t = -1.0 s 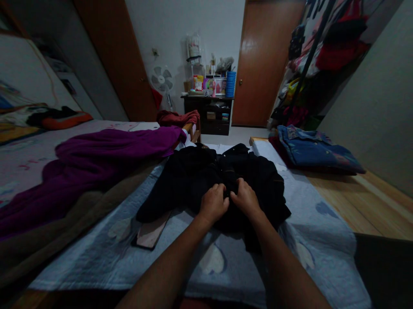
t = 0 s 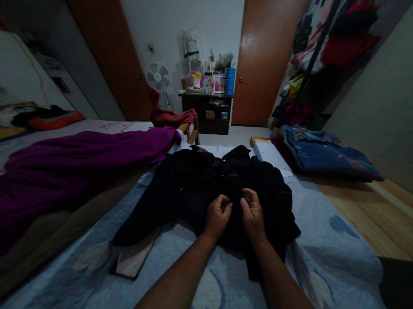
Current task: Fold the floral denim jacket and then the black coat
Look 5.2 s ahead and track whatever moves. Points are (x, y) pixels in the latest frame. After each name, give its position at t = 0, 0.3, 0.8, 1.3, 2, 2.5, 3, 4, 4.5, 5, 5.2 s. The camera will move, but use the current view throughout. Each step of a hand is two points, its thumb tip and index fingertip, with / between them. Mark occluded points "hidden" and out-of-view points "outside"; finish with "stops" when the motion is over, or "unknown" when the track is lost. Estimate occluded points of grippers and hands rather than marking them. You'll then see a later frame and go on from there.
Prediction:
right hand: (242, 199)/(242, 190) (236, 200)/(236, 200) (245, 196)/(245, 196) (235, 202)/(234, 188) (238, 201)/(235, 201) (236, 200)/(236, 201) (240, 199)/(237, 201) (238, 201)/(235, 203) (237, 201)/(233, 204) (228, 203)/(230, 202) (230, 203)/(230, 202)

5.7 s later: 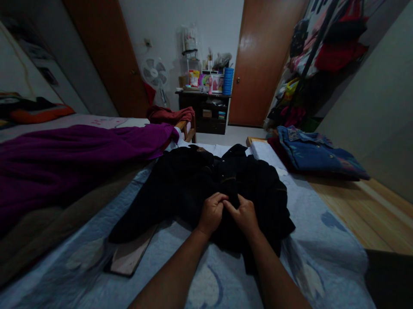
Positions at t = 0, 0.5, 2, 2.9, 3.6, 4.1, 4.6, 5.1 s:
left hand: (222, 203)/(231, 202) (220, 202)/(230, 201) (217, 194)/(217, 197) (206, 177)/(210, 177) (201, 176)/(201, 177) (211, 163)/(213, 164) (199, 146)/(193, 140) (226, 191)/(228, 189)
right hand: (225, 201)/(226, 200) (229, 200)/(226, 203) (237, 177)/(236, 174) (238, 179)/(237, 177) (238, 180)/(238, 179) (238, 181)/(237, 179) (237, 181)/(235, 180) (238, 180)/(237, 177)

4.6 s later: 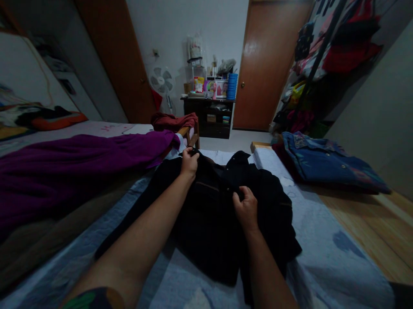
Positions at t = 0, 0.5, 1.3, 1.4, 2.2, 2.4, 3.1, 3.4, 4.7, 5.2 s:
left hand: (198, 154)/(193, 148) (225, 203)/(228, 200) (217, 198)/(218, 196) (219, 196)/(219, 193) (224, 200)/(229, 195) (224, 200)/(229, 195) (222, 197)/(226, 191) (222, 196)/(226, 190) (224, 196)/(229, 194) (225, 198)/(231, 197)

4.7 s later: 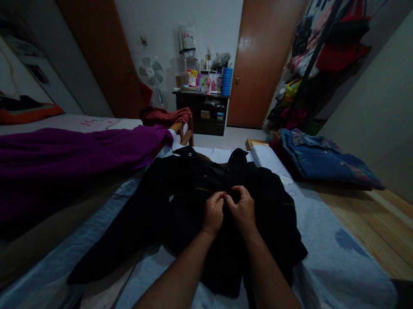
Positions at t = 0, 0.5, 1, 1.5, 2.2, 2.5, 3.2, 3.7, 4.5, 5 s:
left hand: (223, 198)/(229, 194) (225, 199)/(231, 198) (225, 198)/(229, 194) (223, 199)/(226, 191) (225, 194)/(212, 181) (224, 198)/(206, 182) (227, 208)/(220, 184) (222, 218)/(216, 197) (216, 218)/(217, 195) (218, 203)/(214, 193)
right hand: (229, 194)/(231, 190) (231, 194)/(231, 190) (233, 195)/(234, 187) (233, 195)/(234, 186) (233, 200)/(231, 188) (233, 194)/(232, 189) (232, 189)/(227, 192) (228, 193)/(225, 187) (223, 202)/(221, 190) (229, 198)/(227, 193)

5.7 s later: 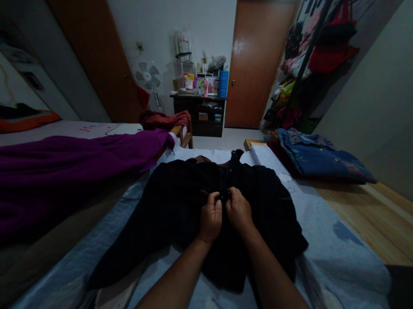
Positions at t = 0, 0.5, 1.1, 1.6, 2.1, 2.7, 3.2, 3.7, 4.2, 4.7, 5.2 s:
left hand: (219, 201)/(221, 194) (222, 202)/(224, 195) (223, 202)/(224, 196) (221, 202)/(221, 196) (221, 202)/(222, 199) (220, 201)/(222, 197) (219, 201)/(221, 198) (224, 203)/(228, 195) (227, 205)/(230, 194) (229, 208)/(232, 197) (225, 207)/(231, 203)
right hand: (230, 200)/(226, 194) (230, 196)/(225, 193) (228, 192)/(228, 196) (227, 196)/(225, 197) (226, 198)/(224, 197) (225, 196)/(223, 198) (224, 198)/(223, 201) (228, 195)/(225, 195) stops

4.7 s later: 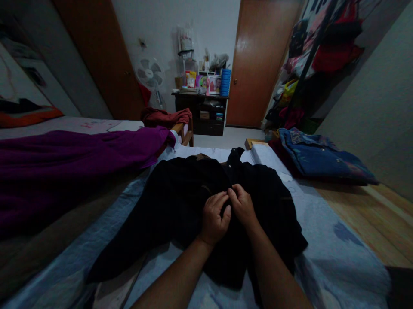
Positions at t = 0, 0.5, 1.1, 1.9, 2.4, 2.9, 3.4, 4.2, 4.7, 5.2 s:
left hand: (229, 206)/(232, 196) (225, 205)/(232, 202) (225, 204)/(232, 202) (211, 196)/(207, 183) (217, 196)/(214, 187) (220, 184)/(213, 176) (212, 192)/(213, 190) (214, 190)/(214, 188) (216, 185)/(215, 185) (215, 184)/(215, 187)
right hand: (229, 189)/(229, 193) (228, 190)/(229, 195) (229, 190)/(229, 195) (224, 197)/(221, 191) (222, 204)/(219, 204) (223, 204)/(219, 205) (229, 190)/(225, 185) (223, 185)/(229, 177) (226, 181)/(225, 180) (224, 181)/(222, 182)

